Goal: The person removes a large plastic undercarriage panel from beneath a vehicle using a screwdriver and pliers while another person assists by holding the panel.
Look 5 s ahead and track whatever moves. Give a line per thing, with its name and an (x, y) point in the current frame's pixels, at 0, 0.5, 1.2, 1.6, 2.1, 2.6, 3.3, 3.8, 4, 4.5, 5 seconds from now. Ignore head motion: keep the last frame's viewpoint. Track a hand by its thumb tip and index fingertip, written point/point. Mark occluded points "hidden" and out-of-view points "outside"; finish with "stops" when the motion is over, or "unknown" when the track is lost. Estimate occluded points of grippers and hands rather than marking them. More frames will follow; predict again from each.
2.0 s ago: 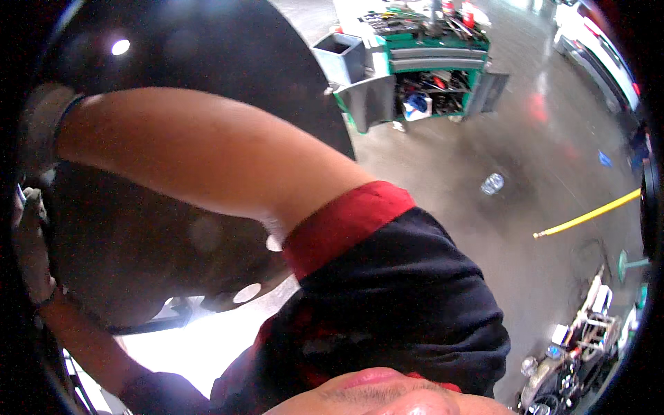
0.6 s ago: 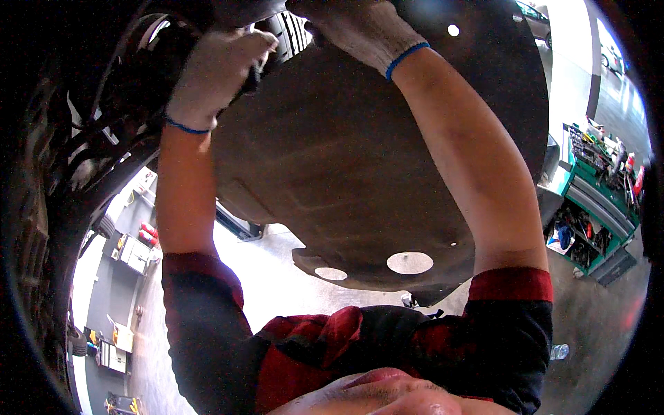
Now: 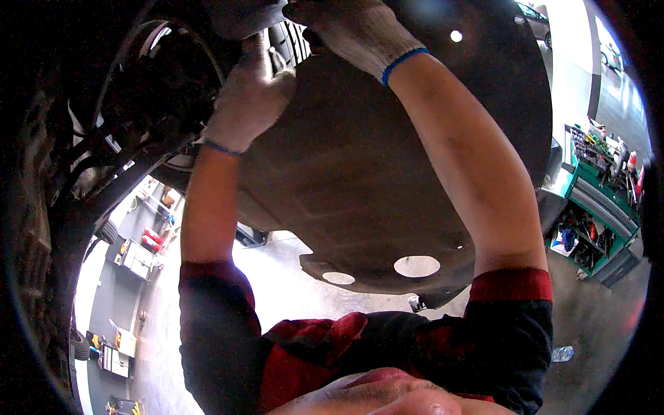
screwdriver: (272, 54) (275, 58) (231, 83) (225, 83) (240, 87) (273, 58) (264, 93) (275, 58) (221, 98) (212, 82) (217, 89)
left hand: (297, 63)/(268, 29) (288, 67)/(281, 41) (266, 65)/(269, 55) (270, 66)/(271, 57) (244, 54)/(245, 69) (276, 65)/(271, 63) (282, 69)/(272, 58) (281, 75)/(273, 76) (270, 67)/(268, 78) (218, 88)/(222, 83) (236, 66)/(236, 83)
right hand: (288, 6)/outside (298, 5)/outside (302, 7)/outside (299, 5)/outside (299, 6)/outside (292, 4)/outside (297, 2)/outside outside (297, 2)/outside stops

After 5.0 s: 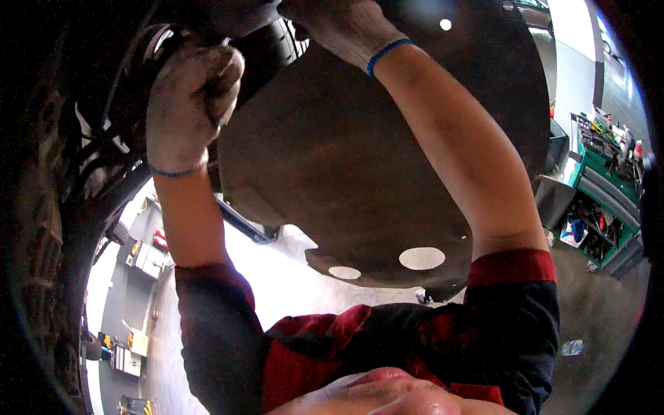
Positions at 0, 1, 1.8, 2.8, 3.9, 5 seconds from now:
screwdriver: (213, 87) (266, 59) (259, 56) (214, 82) (210, 77) (257, 102)
large black plastic undercarriage panel: (370, 161) (371, 163) (382, 161) (377, 163) (380, 163) (427, 207)
left hand: (229, 65)/(230, 80) (277, 62)/(259, 41) (273, 68)/(267, 44) (232, 59)/(243, 71) (262, 58)/(264, 62) (311, 74)/(294, 73)
right hand: outside outside (286, 4)/outside outside outside outside

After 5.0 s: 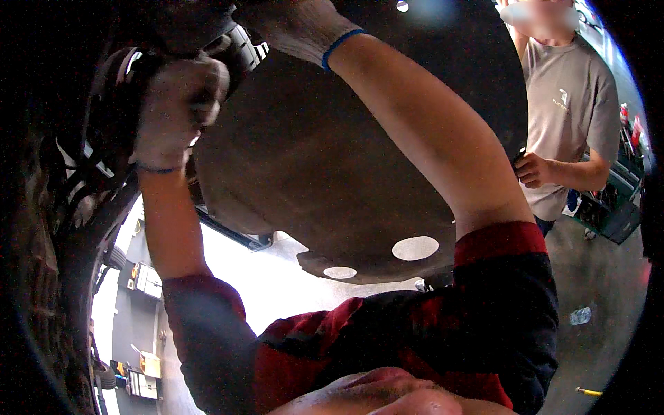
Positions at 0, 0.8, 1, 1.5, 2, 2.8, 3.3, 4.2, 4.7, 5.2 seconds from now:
screwdriver: (202, 102) (202, 100) (222, 65) (211, 93) (221, 58) (210, 62) (188, 90) (205, 69) (179, 95) (211, 64)
large black plastic undercarriage panel: (351, 161) (360, 166) (348, 169) (351, 156) (333, 151) (314, 139) (302, 136) (300, 149) stops
left hand: (237, 73)/(228, 75) (225, 95)/(226, 81) (227, 72)/(225, 75) (228, 68)/(231, 63) (230, 66)/(221, 62) (215, 65)/(211, 68) (208, 77)/(210, 64) (206, 77)/(206, 67) (202, 83)/(201, 66) (217, 73)/(211, 61)
right hand: (236, 6)/outside (237, 9)/outside (229, 10)/outside (236, 6)/outside (226, 12)/outside (216, 19)/(213, 9) (206, 23)/(199, 10) (208, 34)/(202, 28) (202, 32)/(195, 22) (201, 32)/(198, 19)

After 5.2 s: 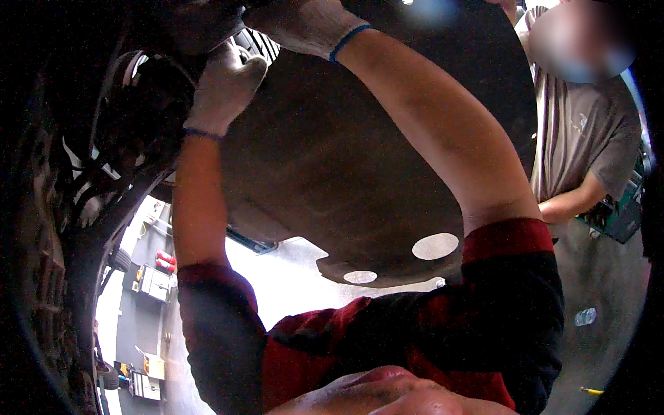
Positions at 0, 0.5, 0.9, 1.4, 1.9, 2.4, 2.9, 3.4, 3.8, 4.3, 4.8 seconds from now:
screwdriver: (243, 54) (187, 93) (189, 91) (234, 57) (209, 93) (213, 92) (244, 54) (222, 94) (213, 87) (210, 91) (249, 58)
large black plastic undercarriage panel: (364, 161) (361, 160) (368, 159) (370, 159) (376, 160) stops
left hand: (252, 66)/(241, 51) (206, 64)/(210, 64) (228, 67)/(223, 58) (246, 61)/(233, 62) (239, 69)/(240, 63) (228, 65)/(226, 60) (247, 57)/(244, 53) (232, 71)/(223, 62) (249, 58)/(235, 46) (242, 62)/(240, 56) (250, 63)/(242, 60)
right hand: (239, 10)/outside (231, 11)/(236, 7) (245, 11)/(245, 6) (235, 15)/(239, 13) (247, 11)/(251, 9) (250, 13)/(247, 9) (252, 14)/(249, 6) (253, 9)/(254, 3) (255, 4)/outside (255, 6)/(251, 1) (253, 13)/(250, 5)

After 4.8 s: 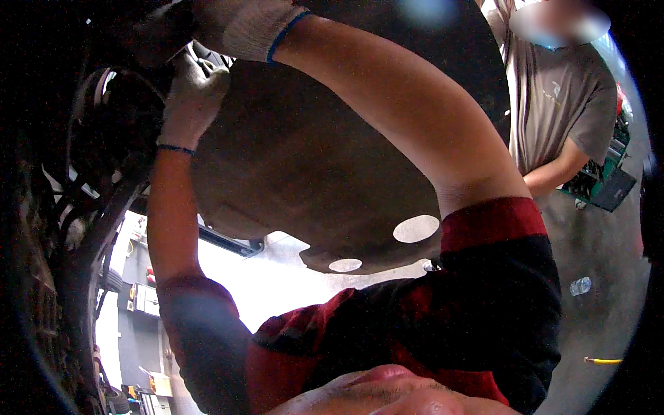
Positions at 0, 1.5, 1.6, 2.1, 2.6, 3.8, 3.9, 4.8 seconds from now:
screwdriver: (203, 64) (151, 98) (136, 92) (165, 104) (128, 96) (190, 74) (207, 64) (208, 67)
left hand: (204, 69)/(197, 67) (126, 86)/(147, 75) (116, 85)/(138, 73) (156, 79)/(145, 65) (136, 74)/(140, 88) (206, 68)/(196, 66) (221, 68)/(204, 58) (233, 77)/(201, 51)
right hand: (204, 21)/(201, 14) (207, 12)/(208, 4) (205, 13)/(206, 4) (201, 17)/(206, 4) (204, 15)/(205, 1) (204, 11)/outside (205, 10)/outside (215, 10)/(220, 4)

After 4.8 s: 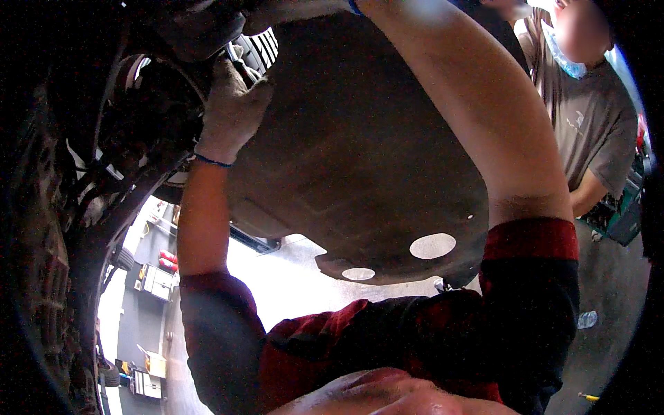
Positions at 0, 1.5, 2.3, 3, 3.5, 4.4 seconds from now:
screwdriver: (242, 68) (218, 77) (241, 70) (190, 104) (270, 62) (278, 55)
large black plastic undercarriage panel: (365, 158) (363, 168) (363, 169) (368, 166) (382, 163) (391, 164)
left hand: (265, 81)/(236, 52) (230, 89)/(221, 84) (233, 83)/(233, 81) (191, 86)/(210, 74) (279, 56)/(270, 61) (287, 65)/(285, 61)
right hand: (251, 18)/(255, 11) (215, 25)/(229, 14) (226, 28)/(234, 16) (241, 19)/(252, 12) (265, 12)/(272, 4) (282, 1)/outside

